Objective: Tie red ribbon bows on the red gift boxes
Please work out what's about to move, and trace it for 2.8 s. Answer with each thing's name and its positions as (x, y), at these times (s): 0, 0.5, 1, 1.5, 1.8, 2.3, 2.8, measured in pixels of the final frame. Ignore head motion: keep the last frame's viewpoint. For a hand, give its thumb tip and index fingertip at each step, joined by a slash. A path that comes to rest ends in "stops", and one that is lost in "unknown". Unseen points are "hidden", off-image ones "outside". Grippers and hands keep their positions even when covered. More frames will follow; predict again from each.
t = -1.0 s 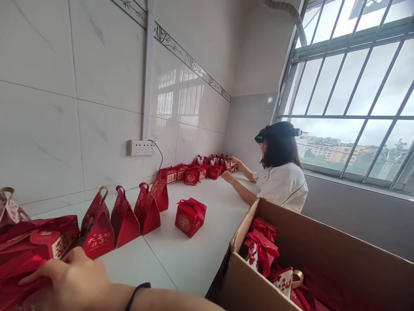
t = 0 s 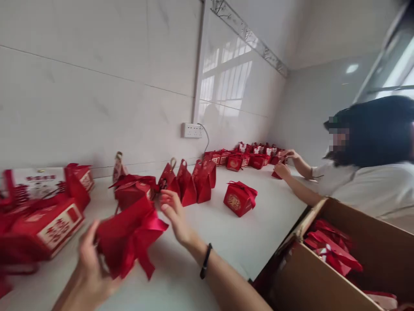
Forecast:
red gift box with ribbon bow and gold lettering: (128, 238) (142, 241) (137, 250) (139, 250) (128, 239) (120, 237) (119, 238)
left hand: (135, 246)/(111, 218) (136, 267)/(109, 219) (135, 280)/(99, 227) (135, 278)/(117, 226) (130, 259)/(107, 225) (126, 253)/(102, 222) (124, 255)/(105, 222)
right hand: (160, 208)/(160, 194) (158, 217)/(151, 206) (153, 226)/(149, 211) (155, 222)/(146, 213) (166, 208)/(164, 226) (152, 219)/(160, 237) (160, 221)/(162, 240)

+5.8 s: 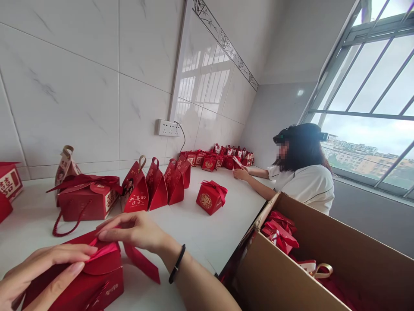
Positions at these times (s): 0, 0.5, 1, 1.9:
red gift box with ribbon bow and gold lettering: (81, 278) (80, 281) (82, 287) (71, 310)
right hand: (98, 239)/(99, 239) (87, 246)/(88, 248) (114, 256)/(123, 238) (111, 274)/(132, 283)

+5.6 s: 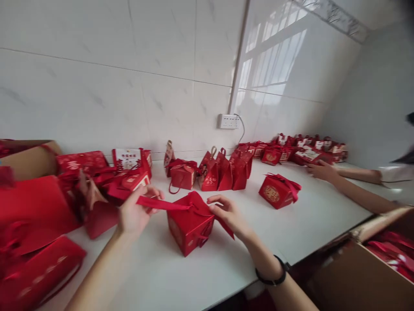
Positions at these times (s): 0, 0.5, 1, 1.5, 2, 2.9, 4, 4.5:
red gift box with ribbon bow and gold lettering: (191, 224) (188, 228) (186, 229) (188, 227) (189, 225) (187, 254) (207, 286) (208, 287)
left hand: (148, 184)/(154, 196) (143, 187)/(143, 198) (137, 187)/(137, 191) (160, 195)/(156, 188) (183, 212)/(176, 209) (168, 231)/(155, 242) (180, 259)/(168, 271) (184, 255)/(182, 260)
right hand: (208, 205)/(207, 203) (247, 193)/(243, 198) (377, 167)/(329, 195) (205, 202)/(205, 199) (199, 208)/(200, 205) (213, 225)/(223, 236) (206, 247)/(204, 255) (206, 239)/(199, 249)

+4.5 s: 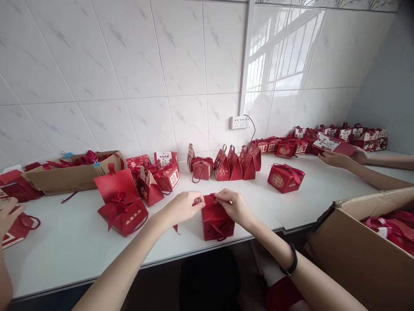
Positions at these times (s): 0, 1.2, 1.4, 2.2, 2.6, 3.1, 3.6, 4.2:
left hand: (204, 203)/(203, 207) (214, 203)/(216, 206) (214, 200)/(216, 205) (213, 199)/(214, 206) (213, 201)/(213, 209) (208, 198)/(211, 206) (207, 197)/(211, 199) (207, 196)/(211, 193)

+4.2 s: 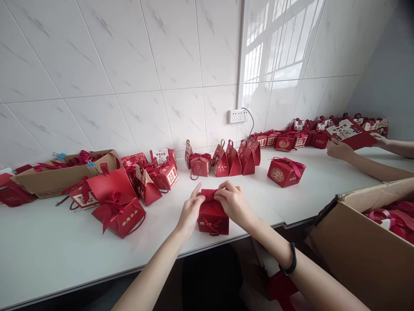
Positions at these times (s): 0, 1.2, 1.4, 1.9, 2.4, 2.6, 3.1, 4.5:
red gift box with ribbon bow and gold lettering: (213, 213) (214, 213) (216, 215) (218, 214) (217, 213) (216, 212) (215, 210) (204, 182)
left hand: (205, 195)/(209, 190) (196, 197)/(200, 201) (197, 198)/(202, 198) (208, 199)/(206, 205) (206, 199)/(206, 205) (205, 199)/(205, 204) (200, 197)/(202, 202) (192, 174)/(193, 179)
right hand: (217, 193)/(213, 199) (230, 200)/(229, 204) (232, 207)/(231, 210) (226, 203)/(228, 209) (222, 204)/(228, 208) (221, 203)/(227, 207) (224, 196)/(226, 208) (207, 172)/(213, 176)

